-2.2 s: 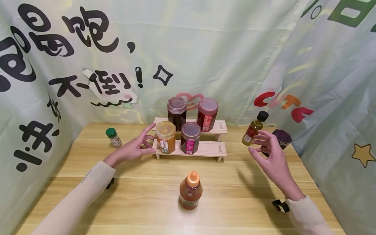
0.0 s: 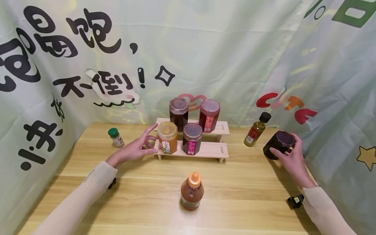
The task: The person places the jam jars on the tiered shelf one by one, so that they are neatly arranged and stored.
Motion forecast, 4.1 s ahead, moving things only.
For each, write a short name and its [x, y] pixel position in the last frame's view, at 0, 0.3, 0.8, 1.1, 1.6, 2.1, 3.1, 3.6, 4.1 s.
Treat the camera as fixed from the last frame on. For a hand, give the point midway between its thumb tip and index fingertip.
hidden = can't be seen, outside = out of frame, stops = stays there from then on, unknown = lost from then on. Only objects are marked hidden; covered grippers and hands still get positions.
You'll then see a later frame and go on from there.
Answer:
dark purple jam jar: [279, 145] [279, 147] [278, 152] [274, 152] [265, 150] [250, 148] [225, 145] [221, 143] [220, 141]
right hand: [286, 141] [285, 142] [284, 148] [281, 148] [270, 147] [254, 144] [229, 141] [225, 139] [225, 138]

